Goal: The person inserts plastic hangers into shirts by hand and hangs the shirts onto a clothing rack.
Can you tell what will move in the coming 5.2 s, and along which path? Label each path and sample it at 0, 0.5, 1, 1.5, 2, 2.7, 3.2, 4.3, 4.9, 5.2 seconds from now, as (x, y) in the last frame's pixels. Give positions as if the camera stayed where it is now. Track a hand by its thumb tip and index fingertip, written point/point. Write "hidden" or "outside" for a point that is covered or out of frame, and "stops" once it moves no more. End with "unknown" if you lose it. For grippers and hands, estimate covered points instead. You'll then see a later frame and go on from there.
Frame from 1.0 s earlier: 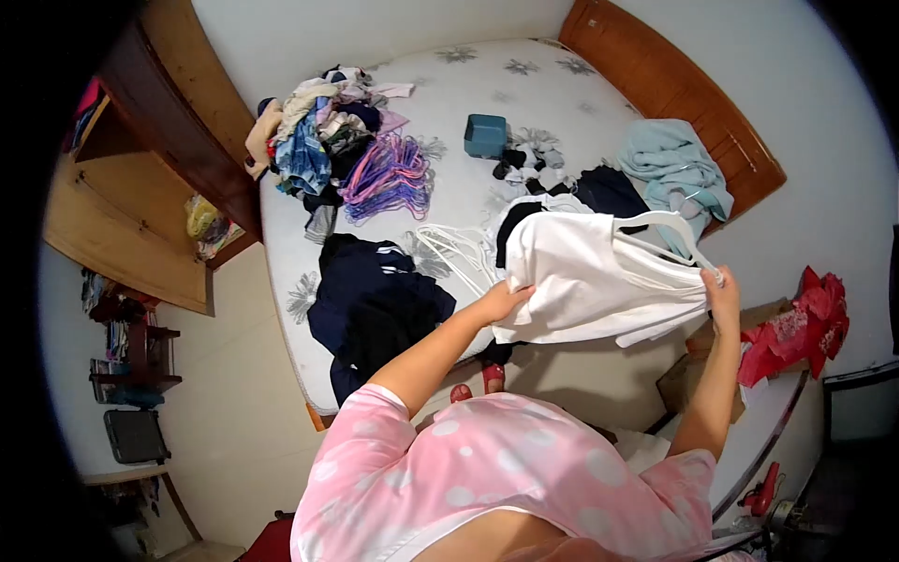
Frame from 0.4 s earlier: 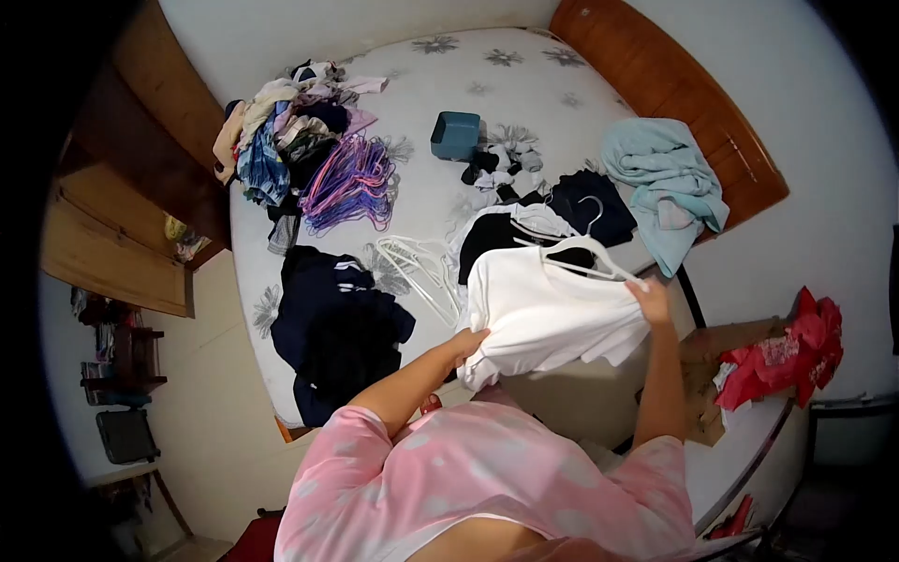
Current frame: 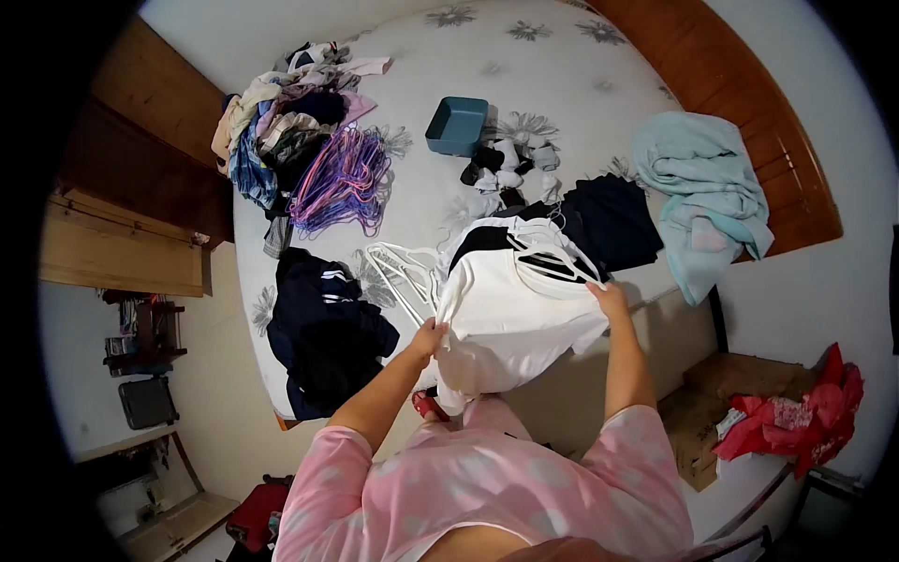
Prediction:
white T-shirt on hanger: (513, 320) (514, 308) (515, 310) (495, 320) (389, 421) (274, 549) (251, 561) outside stops
light gray printed T-shirt on hanger: (473, 230) (473, 230) (473, 230) (379, 296) (285, 368) outside outside outside outside outside
black T-shirt on hanger: (483, 242) (483, 242) (483, 242) (453, 248) (341, 378) (231, 531) hidden outside outside outside
left hand: (447, 325)/(448, 325) (460, 300)/(460, 299) (462, 302)/(461, 299) (434, 322)/(436, 320) (330, 419)/(335, 409) outside outside outside outside outside
right hand: (586, 284)/(605, 284) (574, 268)/(590, 263) (562, 265)/(574, 248) (542, 272)/(548, 260) (388, 371)/(386, 343) (230, 525)/(221, 514) (225, 551)/(220, 547) outside unknown

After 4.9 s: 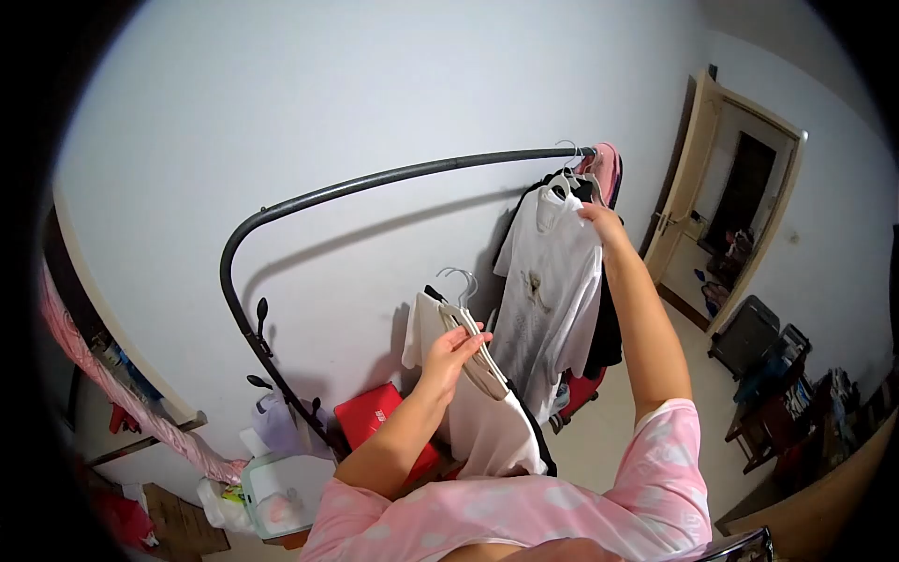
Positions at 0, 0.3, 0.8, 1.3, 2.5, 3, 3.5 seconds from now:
white T-shirt on hanger: (485, 414) (495, 409) (512, 382) (514, 383) (487, 372) (500, 373) (511, 344)
light gray printed T-shirt on hanger: (545, 295) (546, 296) (557, 265) stops
black T-shirt on hanger: (535, 429) (544, 415) (567, 379) (573, 383) (535, 299) (531, 273) (531, 273)
left hand: (482, 336)/(484, 323) (485, 327)/(488, 317) (504, 291)/(503, 279) (520, 290)/(520, 277) (472, 292)/(473, 278) (497, 273)/(497, 264) (510, 261)/(510, 247)
right hand: (579, 211)/(571, 207) (580, 226)/(573, 218) (552, 304)/(545, 289) (546, 336)/(533, 330) (564, 229)/(552, 232) (553, 281)/(551, 261) (567, 297)/(568, 298)

